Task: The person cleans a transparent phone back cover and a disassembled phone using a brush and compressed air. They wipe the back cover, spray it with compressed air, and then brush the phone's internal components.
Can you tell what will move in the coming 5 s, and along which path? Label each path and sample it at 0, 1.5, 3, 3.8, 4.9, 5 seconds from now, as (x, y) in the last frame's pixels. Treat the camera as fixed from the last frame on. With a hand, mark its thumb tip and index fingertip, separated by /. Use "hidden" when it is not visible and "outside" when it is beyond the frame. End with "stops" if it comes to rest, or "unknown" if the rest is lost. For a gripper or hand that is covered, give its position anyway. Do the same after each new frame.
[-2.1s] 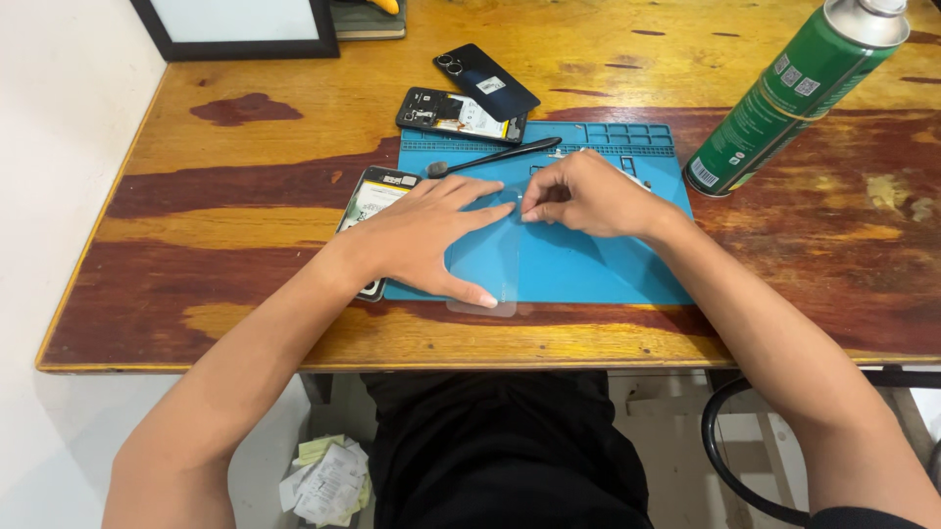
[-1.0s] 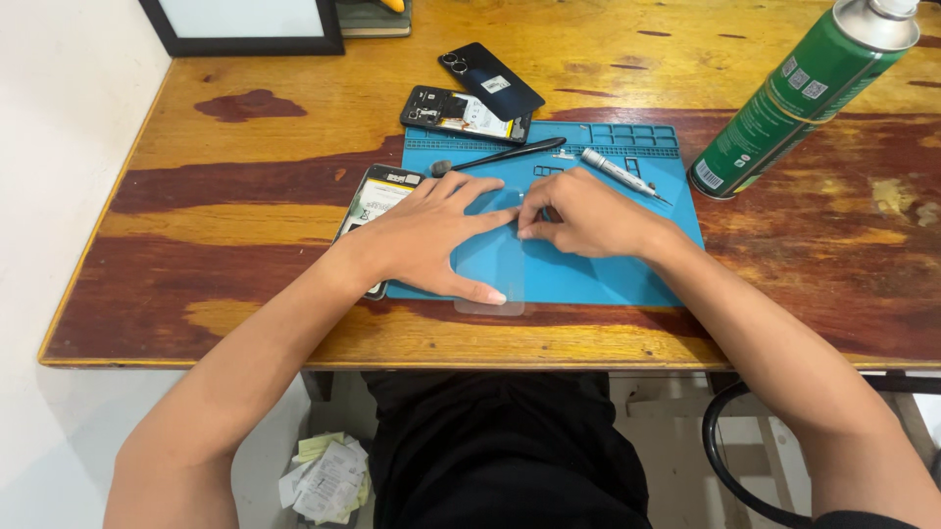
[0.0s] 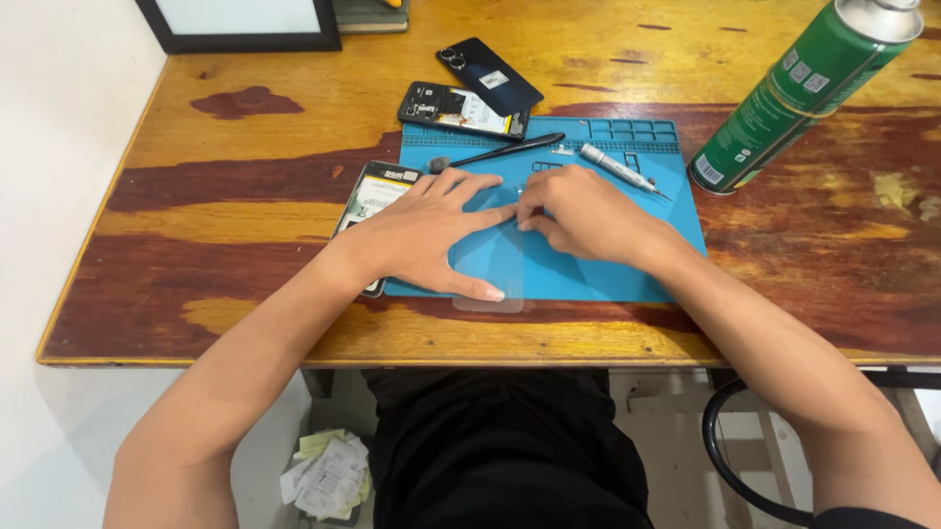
left hand: (491, 304)/(508, 215) (492, 304)/(509, 212) (498, 268)/(497, 190) (499, 272)/(504, 225) (500, 271)/(501, 211) (498, 272)/(498, 212)
right hand: (537, 226)/(528, 225) (533, 235)/(529, 235) (532, 212)/(525, 203) (531, 215)/(522, 212) stops

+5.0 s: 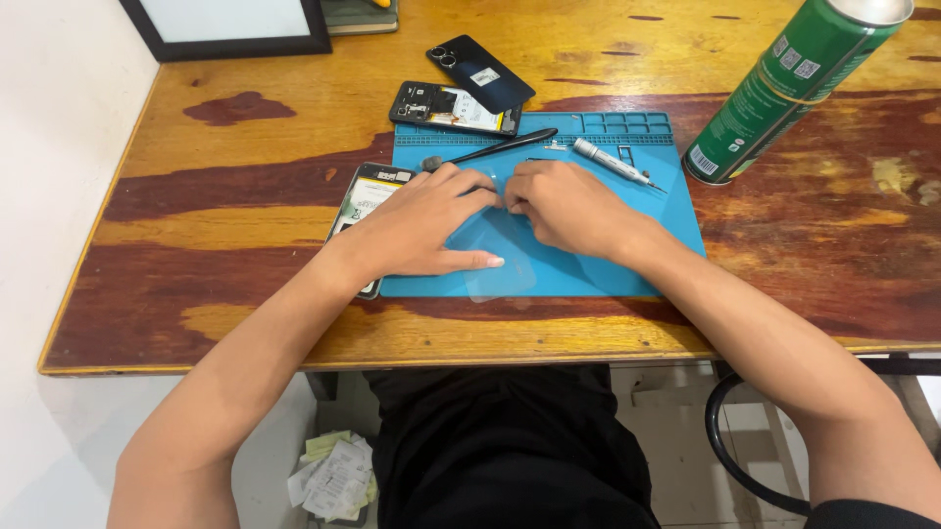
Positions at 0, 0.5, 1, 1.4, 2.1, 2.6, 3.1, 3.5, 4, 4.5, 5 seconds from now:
transparent phone back cover: (484, 237) (484, 235) (484, 235) (490, 233) (491, 219) stops
left hand: (494, 269)/(493, 208) (495, 267)/(494, 205) (492, 264)/(492, 207) (485, 279)/(494, 203) (499, 257)/(484, 185) (500, 256)/(485, 185) (500, 257)/(485, 186) (501, 258)/(486, 183) (501, 258)/(486, 183) (495, 256)/(522, 217) (498, 251)/(528, 218)
right hand: (528, 211)/(516, 208) (532, 217)/(521, 217) (541, 226)/(525, 223) (536, 213)/(537, 210) (547, 209)/(542, 208) (551, 204)/(546, 206) (554, 204)/(544, 209) (561, 208)/(550, 212) (551, 200)/(545, 204) (551, 207)/(545, 209) (559, 205)/(542, 209)

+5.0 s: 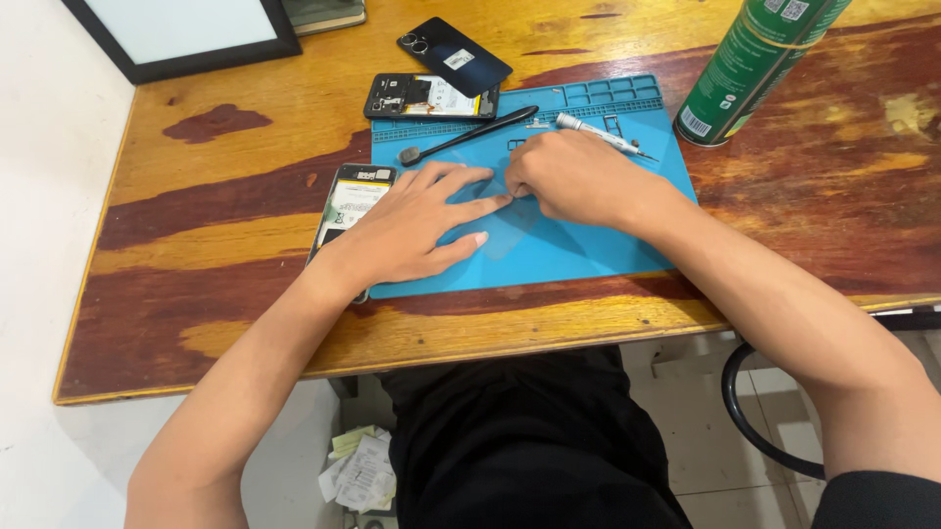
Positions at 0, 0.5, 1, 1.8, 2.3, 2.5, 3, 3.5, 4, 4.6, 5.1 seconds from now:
left hand: (478, 243)/(505, 206) (477, 245)/(505, 205) (478, 243)/(506, 203) (477, 245)/(504, 202) (478, 245)/(506, 203) (477, 244)/(504, 202) (476, 247)/(501, 204) (478, 246)/(503, 203) (480, 245)/(501, 203) (499, 245)/(493, 186) (486, 252)/(490, 199)
right hand: (539, 188)/(521, 193) (545, 194)/(524, 193) (546, 197)/(527, 195) (543, 197)/(524, 194) (546, 196)/(530, 194) (546, 194)/(530, 195) (532, 185)/(514, 183) (531, 189)/(517, 189) (533, 185)/(526, 186) (530, 214)/(519, 219) (541, 225)/(529, 226)

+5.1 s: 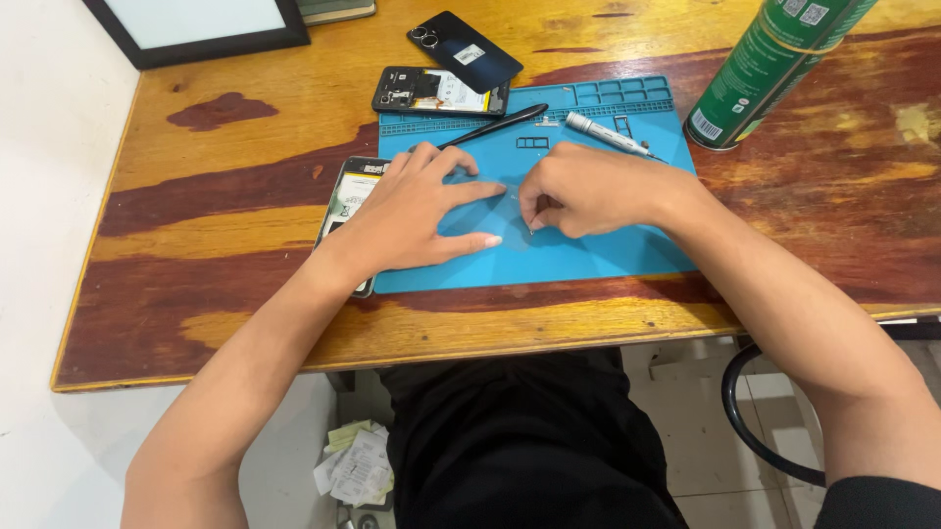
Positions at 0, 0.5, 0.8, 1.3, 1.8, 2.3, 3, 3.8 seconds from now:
transparent phone back cover: (470, 215) (470, 216) (474, 205) (461, 238) stops
left hand: (494, 248)/(499, 195) (493, 246)/(498, 194) (496, 226)/(497, 192) (485, 205)/(492, 193) (498, 273)/(503, 235) stops
right hand: (549, 224)/(537, 224) (544, 222)/(534, 226) (529, 178)/(517, 172) (536, 124)/(534, 117) (541, 210)/(530, 206) stops

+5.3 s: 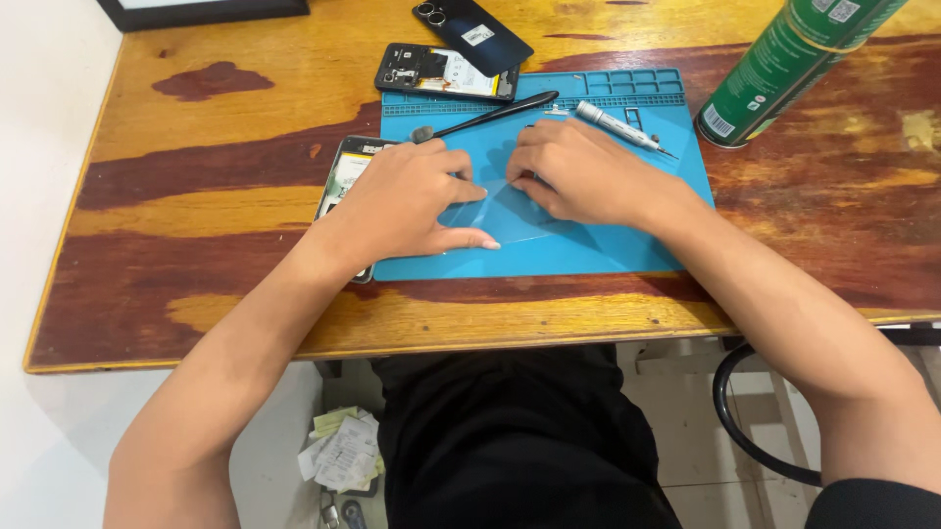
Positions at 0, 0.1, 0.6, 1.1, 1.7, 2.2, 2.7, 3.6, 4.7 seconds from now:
tiny metal pin: hidden hidden hidden hidden (507, 178) (502, 174) (503, 176) (522, 128) (512, 168)
left hand: (491, 253)/(474, 202) (490, 253)/(472, 200) (489, 251)/(472, 200) (488, 251)/(473, 199) (489, 251)/(475, 198) (489, 248)/(475, 198) (491, 250)/(478, 195) (485, 257)/(469, 179) (482, 250)/(469, 173)
right hand: (527, 188)/(521, 183) (529, 199)/(523, 195) (521, 189)/(520, 189) (518, 192)/(515, 189) (519, 184)/(512, 175) (512, 179)/(513, 171) (510, 177)/(511, 169) (536, 134)/(532, 126) outside

